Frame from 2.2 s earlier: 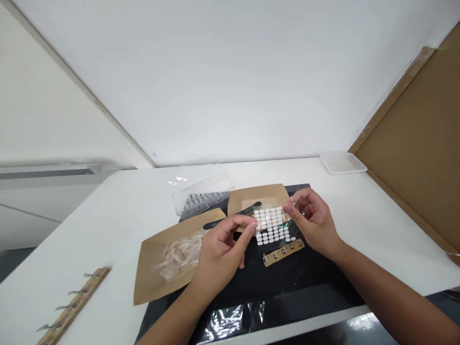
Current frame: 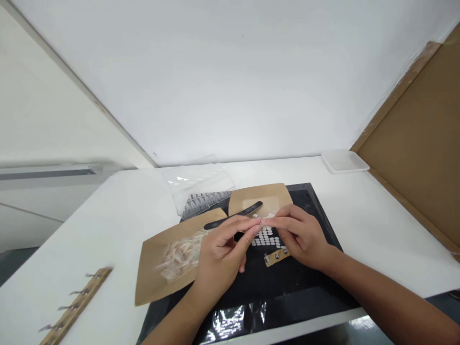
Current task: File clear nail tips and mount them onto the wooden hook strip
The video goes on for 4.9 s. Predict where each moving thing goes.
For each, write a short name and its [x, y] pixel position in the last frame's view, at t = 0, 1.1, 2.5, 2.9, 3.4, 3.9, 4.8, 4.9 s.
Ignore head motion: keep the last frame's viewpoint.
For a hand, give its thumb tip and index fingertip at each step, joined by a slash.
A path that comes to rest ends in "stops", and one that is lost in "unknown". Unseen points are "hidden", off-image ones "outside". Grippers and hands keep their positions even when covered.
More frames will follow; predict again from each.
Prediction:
clear sheet of white adhesive tabs: [267, 236] [265, 258] [262, 237] [265, 234] [299, 196] [313, 200] stops
left hand: [258, 227]/[262, 223] [262, 236]/[272, 235] [269, 246]/[271, 236] [264, 238]/[274, 229] [238, 225]/[253, 201] [181, 254]/[191, 261] [174, 271]/[162, 289] [174, 269]/[162, 289]
right hand: [281, 226]/[260, 221] [270, 224]/[270, 215] [272, 221]/[273, 214] [274, 216]/[276, 210] [309, 178]/[308, 178] [321, 180]/[320, 182] [315, 184]/[308, 182] [315, 185]/[307, 184]

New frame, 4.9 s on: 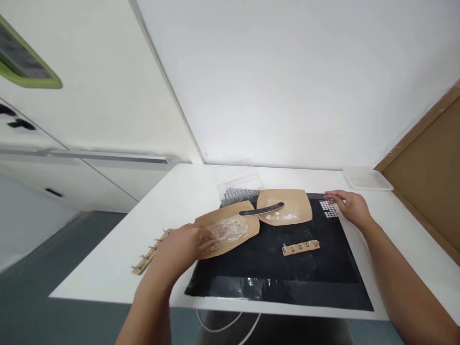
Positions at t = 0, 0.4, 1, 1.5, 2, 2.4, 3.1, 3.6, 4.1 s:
clear nail tip: hidden hidden hidden [226, 222] [305, 203] [303, 210] [308, 199] [307, 202] [302, 208]
left hand: [216, 238]/[207, 251] [217, 231]/[211, 238] [221, 233]/[216, 237] [229, 225]/[225, 228] [303, 202]/[303, 204] [303, 210]/[301, 212] [257, 202]/[253, 203] [260, 205]/[256, 212] [262, 207]/[260, 212]
right hand: [332, 195]/[326, 194] [333, 195]/[326, 192] [326, 199]/[320, 198] [321, 199]/[317, 198] [303, 215]/[303, 200] [304, 211]/[303, 212] [309, 201]/[307, 199] [310, 200]/[306, 197] [304, 207]/[304, 213]

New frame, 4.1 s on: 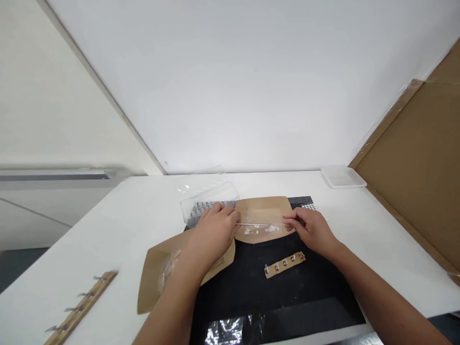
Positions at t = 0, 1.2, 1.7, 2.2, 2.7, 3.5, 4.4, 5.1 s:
curved black nail file: [244, 224] [276, 221] [275, 220] [270, 220] [274, 219] [271, 216] stops
clear nail tip: [285, 219] [289, 215] [282, 215] [275, 216] [284, 208] [278, 209] [277, 214] [278, 203]
left hand: [238, 224]/[237, 230] [277, 227]/[283, 224] [273, 225]/[278, 225] [270, 224]/[276, 224] [273, 223]/[280, 223] [269, 222]/[276, 226] [269, 222]/[275, 233] [270, 222]/[278, 223]
right hand: [286, 218]/[287, 225] [291, 212]/[294, 219] [284, 209]/[289, 221] [279, 210]/[284, 220] [287, 206]/[292, 217] [279, 206]/[284, 216] stops

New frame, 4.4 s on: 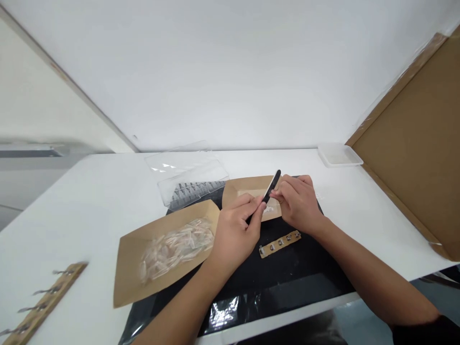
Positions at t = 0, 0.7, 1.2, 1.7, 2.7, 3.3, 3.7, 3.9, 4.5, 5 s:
clear nail tip: [271, 194] [273, 181] [269, 195] [283, 192] [270, 196] [271, 184] [275, 186] [269, 196] [277, 197] [277, 205]
left hand: [263, 202]/[269, 213] [263, 202]/[273, 202] [263, 201]/[273, 198] [265, 202]/[263, 186] [266, 202]/[272, 203] [266, 203]/[270, 205] [267, 202]/[271, 204] [265, 203]/[269, 204] [259, 200]/[266, 185] [271, 210]/[277, 206]
right hand: [274, 185]/[280, 196] [275, 182]/[280, 195] [271, 191]/[280, 202] [284, 190]/[288, 198] [276, 187]/[281, 200] [275, 184]/[280, 197] [278, 183]/[282, 196] [275, 187]/[280, 200] [277, 195]/[282, 202] [278, 205]/[283, 211]

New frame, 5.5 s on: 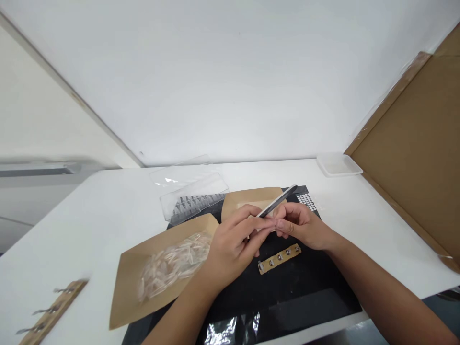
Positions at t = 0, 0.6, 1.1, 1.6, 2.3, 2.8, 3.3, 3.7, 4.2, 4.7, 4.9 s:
curved black nail file: [268, 208] [258, 204] [265, 207] [269, 212] [271, 213] [267, 213] [267, 214] [265, 214] [264, 211] [267, 215] [270, 212]
clear nail tip: [276, 223] [271, 217] [276, 215] [277, 209] [277, 210] [275, 207] [276, 205] [274, 201] [274, 198] [273, 198] [277, 201]
left hand: [267, 228]/[278, 226] [265, 216]/[264, 220] [269, 218]/[271, 214] [267, 220]/[276, 205] [270, 221]/[278, 212] [266, 219]/[269, 232] [265, 221]/[269, 235] [263, 220]/[267, 235] [262, 218]/[266, 233] [266, 221]/[269, 237] [266, 221]/[269, 238]
right hand: [275, 225]/[278, 230] [274, 219]/[275, 212] [282, 214]/[280, 217] [281, 213]/[277, 216] [280, 210]/[281, 212] [278, 205]/[278, 211] [279, 203]/[280, 209] [276, 202]/[278, 209] [276, 200]/[278, 208] [276, 198]/[279, 207] [279, 200]/[283, 209]

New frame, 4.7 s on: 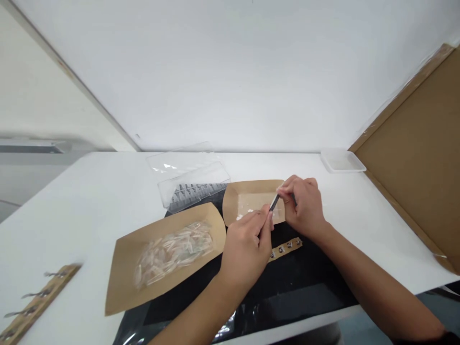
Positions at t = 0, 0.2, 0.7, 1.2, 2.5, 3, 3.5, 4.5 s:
curved black nail file: [272, 208] [275, 205] [271, 202] [278, 204] [271, 202] [230, 195] [175, 233] [176, 245]
clear nail tip: [278, 191] [283, 194] [293, 196] [288, 196] [273, 205] [282, 211] [270, 231] [272, 220]
left hand: [271, 214]/[272, 230] [271, 213]/[273, 231] [268, 210]/[272, 222] [272, 215]/[279, 216] [270, 212]/[272, 226] [231, 201]/[231, 186] [180, 234]/[179, 223] [274, 219]/[277, 226]
right hand: [282, 191]/[284, 200] [285, 193]/[289, 202] [295, 193]/[297, 202] [290, 195]/[292, 202] [279, 200]/[282, 210] [283, 210]/[288, 215] [272, 229]/[279, 233] [277, 225]/[275, 225]

